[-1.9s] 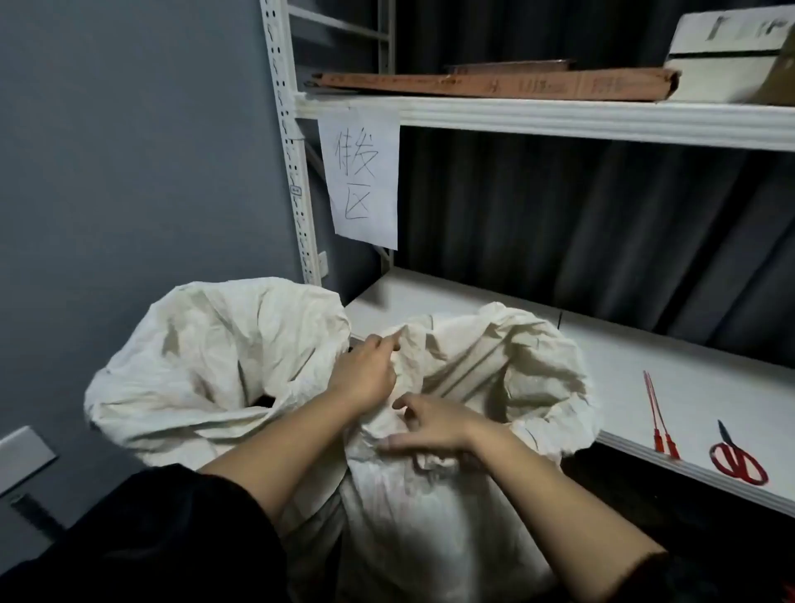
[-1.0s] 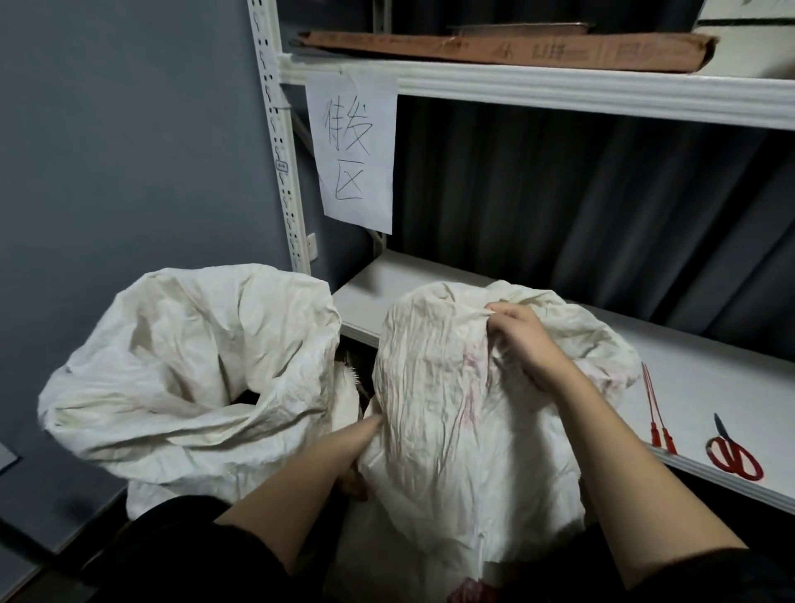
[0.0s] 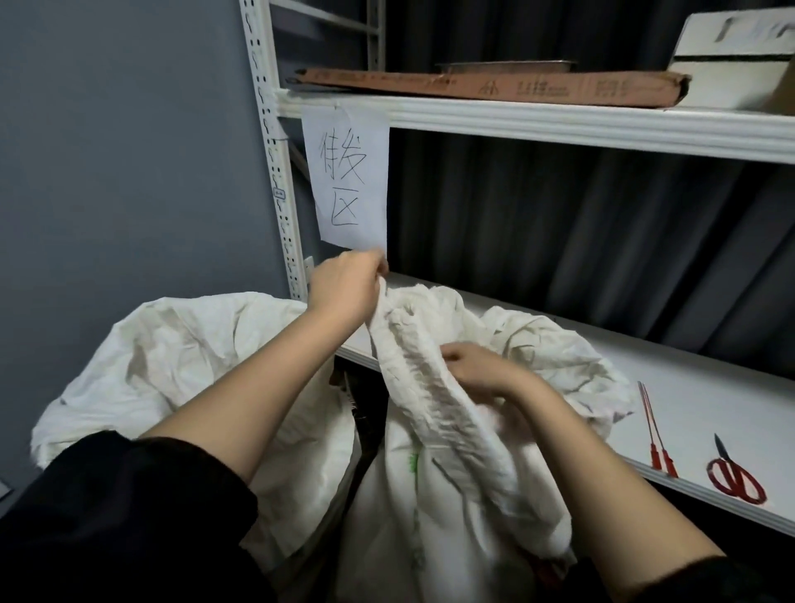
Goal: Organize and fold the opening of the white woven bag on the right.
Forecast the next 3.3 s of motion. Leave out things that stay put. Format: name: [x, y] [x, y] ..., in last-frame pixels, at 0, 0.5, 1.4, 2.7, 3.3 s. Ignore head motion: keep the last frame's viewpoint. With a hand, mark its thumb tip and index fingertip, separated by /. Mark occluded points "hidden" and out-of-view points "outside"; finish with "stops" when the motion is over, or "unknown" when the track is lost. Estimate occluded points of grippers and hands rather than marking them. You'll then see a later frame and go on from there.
white woven bag with red and green print: [460, 454] [461, 437] [464, 420] [460, 363] [467, 359]
left hand: [365, 270]/[383, 269] [393, 253]/[399, 244] [346, 202]/[357, 194] [389, 71]/[427, 75] [438, 190]/[385, 154]
right hand: [432, 369]/[416, 372] [438, 316]/[452, 300] [433, 299]/[455, 254] [444, 198]/[453, 155] [485, 153]/[492, 162]

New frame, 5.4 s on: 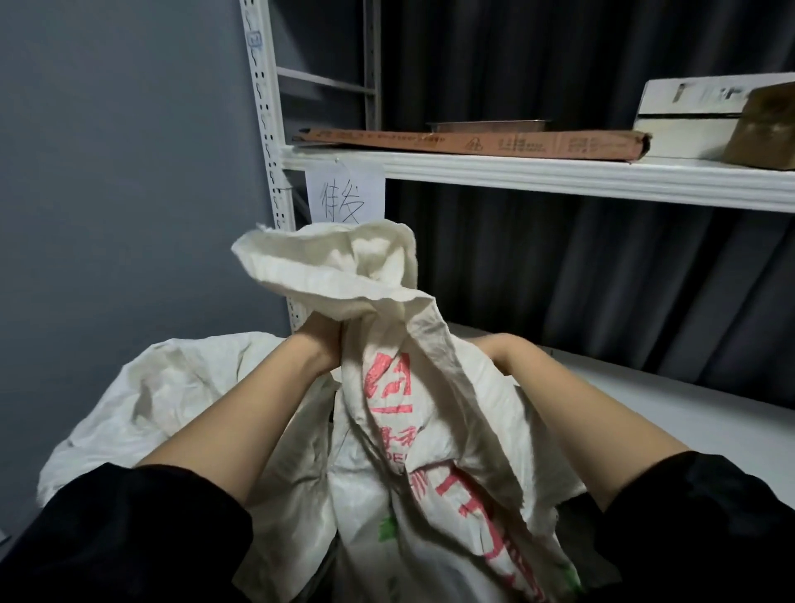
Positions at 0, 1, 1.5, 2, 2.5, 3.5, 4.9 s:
white woven bag with red and green print: [429, 429] [454, 392] [441, 394] [456, 369] [443, 382] [470, 361] [472, 350]
left hand: [361, 294]/[375, 296] [386, 275]/[376, 276] [339, 281]/[329, 274] [372, 279]/[320, 251] [333, 267]/[303, 271] [353, 249]/[285, 236] [421, 302]/[418, 285]
right hand: [436, 369]/[419, 356] [503, 214]/[505, 182] [527, 311]/[535, 319] [541, 174]/[553, 173] [567, 334]/[560, 340] [406, 312]/[402, 205] [449, 107]/[462, 108]

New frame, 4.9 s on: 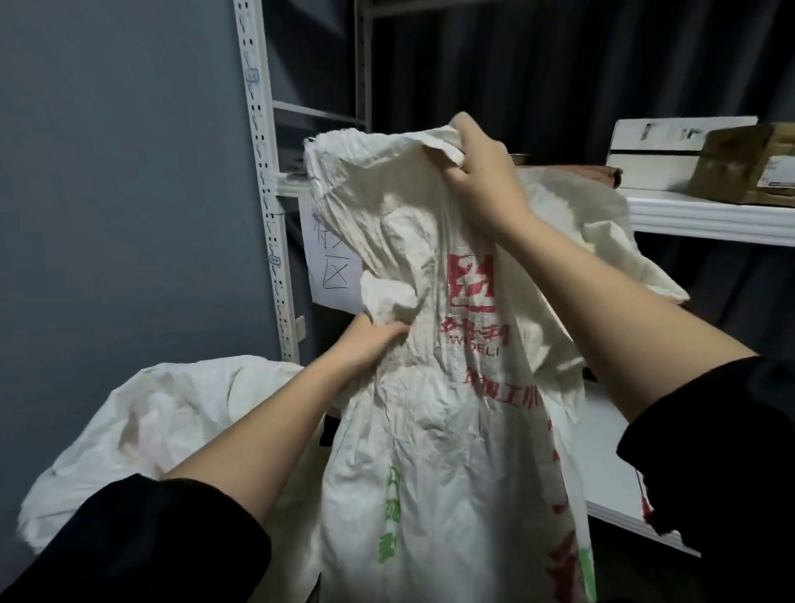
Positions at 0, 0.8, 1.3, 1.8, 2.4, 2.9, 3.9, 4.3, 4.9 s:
white woven bag with red and green print: [460, 373] [451, 372] [442, 373] [443, 376] [414, 387] [441, 386] [441, 380] [431, 388] [414, 393]
left hand: [410, 326]/[408, 311] [382, 336]/[383, 311] [389, 337]/[386, 320] [399, 320]/[390, 298] [349, 313]/[351, 339] [425, 343]/[412, 325] [443, 350]/[435, 345] [429, 340]/[434, 333] [408, 324]/[413, 338]
right hand: [436, 149]/[447, 150] [469, 216]/[485, 221] [482, 246]/[475, 227] [447, 175]/[465, 198] [412, 305]/[425, 252] [475, 171]/[465, 187] [483, 160]/[485, 176] [412, 149]/[417, 168] [448, 307]/[479, 248]

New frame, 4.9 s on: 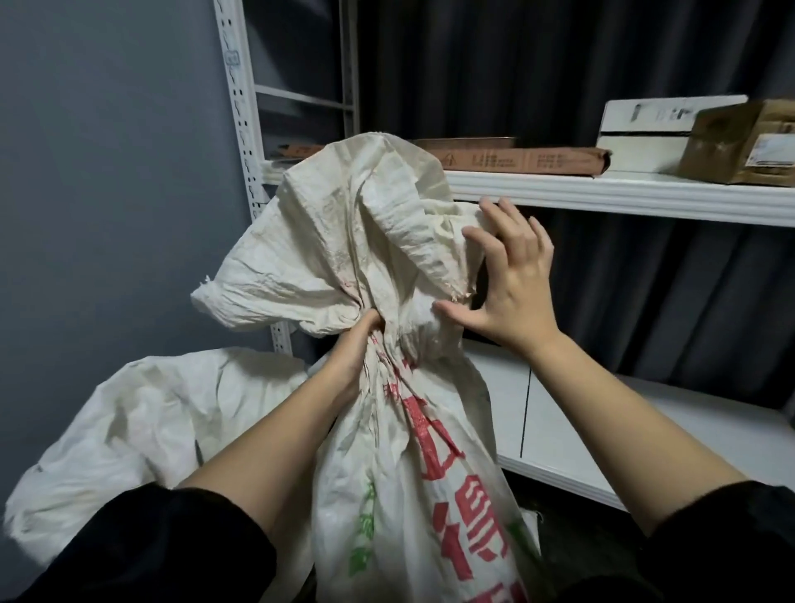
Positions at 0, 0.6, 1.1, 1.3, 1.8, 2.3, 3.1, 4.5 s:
white woven bag with red and green print: [404, 379] [421, 377] [408, 376] [418, 374] [413, 381] [424, 401] [439, 410] [463, 489]
left hand: [397, 310]/[402, 325] [417, 343]/[413, 344] [413, 310]/[415, 320] [443, 328]/[435, 332] [426, 313]/[428, 317] [438, 267]/[401, 264] [446, 367]/[444, 341] [442, 393]/[442, 337]
right hand: [436, 292]/[466, 230] [525, 94]/[525, 115] [434, 292]/[412, 300] [439, 252]/[428, 248] [394, 350]/[397, 314] [382, 357]/[376, 357] [412, 319]/[407, 326] [461, 398]/[458, 407]

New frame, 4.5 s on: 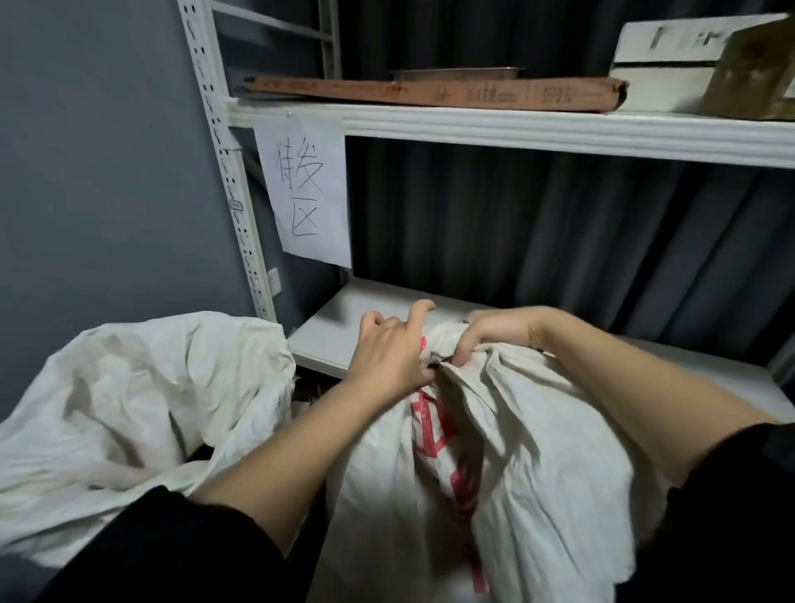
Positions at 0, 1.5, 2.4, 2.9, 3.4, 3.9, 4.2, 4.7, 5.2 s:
white woven bag with red and green print: [453, 460] [425, 484] [442, 487] [454, 487] [439, 471] [433, 454] [428, 462] stops
left hand: [431, 360]/[432, 299] [395, 353]/[390, 358] [420, 384]/[419, 345] [455, 402]/[460, 343] [412, 342]/[409, 339] [459, 342]/[430, 368] [453, 365]/[424, 326] [437, 358]/[442, 322] [441, 374]/[454, 339]
right hand: [452, 365]/[449, 374] [413, 423]/[407, 363] [458, 395]/[458, 378] [453, 405]/[439, 370] [425, 356]/[424, 339] [489, 344]/[446, 308] [492, 346]/[476, 329] [518, 314]/[511, 299] [586, 312]/[568, 303]

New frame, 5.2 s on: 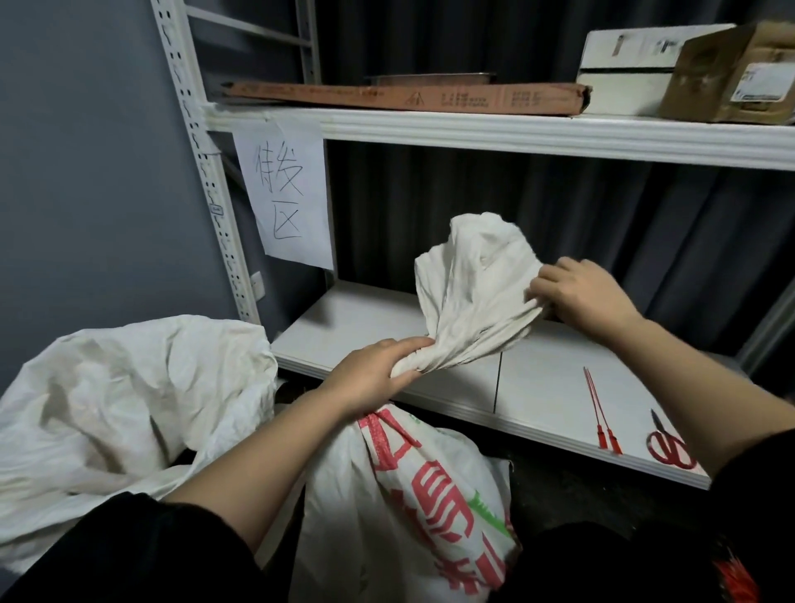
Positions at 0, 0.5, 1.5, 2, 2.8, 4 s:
white woven bag with red and green print: [410, 454] [411, 451] [417, 470] [418, 454] [421, 472] [399, 447]
left hand: [419, 369]/[432, 335] [419, 358]/[424, 330] [447, 370]/[412, 346] [415, 348]/[420, 345] [419, 403]/[389, 388] [378, 368]/[382, 361]
right hand: [557, 306]/[539, 298] [460, 368]/[446, 325] [456, 379]/[453, 363] [426, 372]/[402, 343] [472, 324]/[456, 314] [375, 385]/[371, 359]

